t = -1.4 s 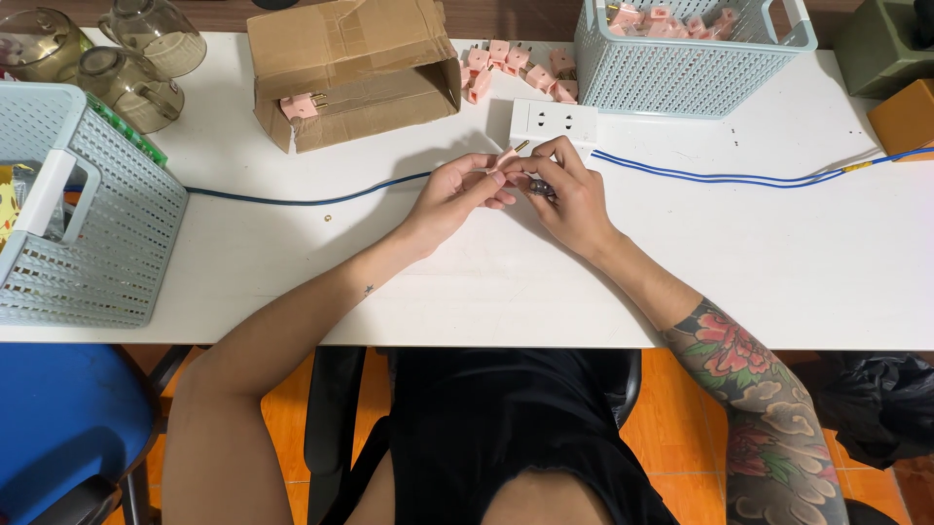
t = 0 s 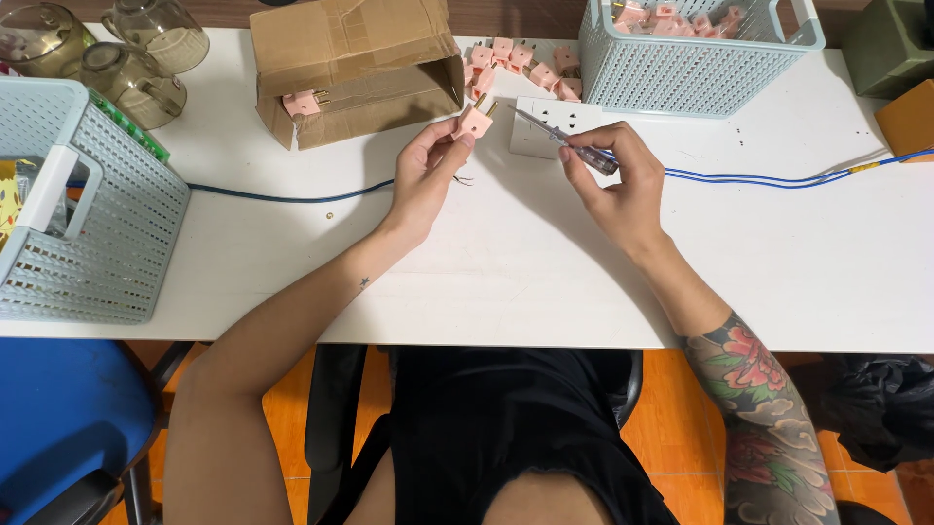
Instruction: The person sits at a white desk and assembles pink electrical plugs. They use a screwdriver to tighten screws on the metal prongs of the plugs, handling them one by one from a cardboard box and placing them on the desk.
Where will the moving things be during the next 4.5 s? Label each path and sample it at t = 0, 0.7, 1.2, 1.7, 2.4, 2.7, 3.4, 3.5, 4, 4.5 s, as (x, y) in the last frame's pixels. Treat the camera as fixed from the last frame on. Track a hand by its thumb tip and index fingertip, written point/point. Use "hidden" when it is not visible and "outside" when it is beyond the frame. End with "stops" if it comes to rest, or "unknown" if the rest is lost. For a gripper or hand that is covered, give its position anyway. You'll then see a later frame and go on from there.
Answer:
pink electrical plug: (473, 122) (478, 127) (479, 128) (476, 122) (482, 128) (486, 128) stops
clear-handled screwdriver: (571, 141) (534, 162) (529, 161) (527, 159) (533, 160) (531, 157) (536, 163) stops
left hand: (471, 137)/(471, 121) (477, 143)/(474, 129) (478, 148)/(474, 132) (471, 140)/(470, 129) (484, 152)/(475, 137) (482, 151)/(476, 139) stops
right hand: (562, 150)/(571, 139) (538, 168)/(536, 158) (544, 171)/(533, 167) (544, 171)/(535, 170) (531, 168)/(538, 161) (538, 160)/(533, 160) (528, 167)/(530, 160) (533, 160)/(526, 160) (533, 161)/(521, 168) (518, 178)/(526, 158)

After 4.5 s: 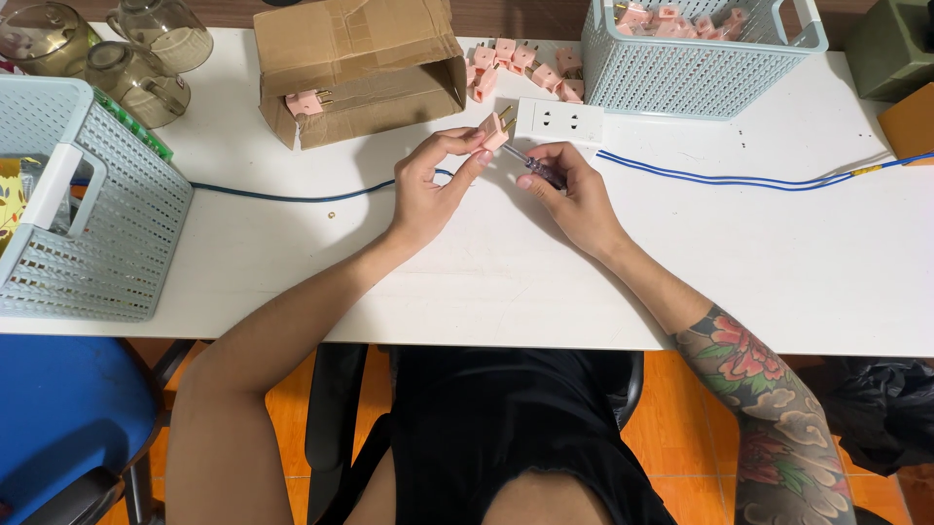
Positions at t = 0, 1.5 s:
left hand: (485, 157)/(483, 143) (467, 142)/(464, 120)

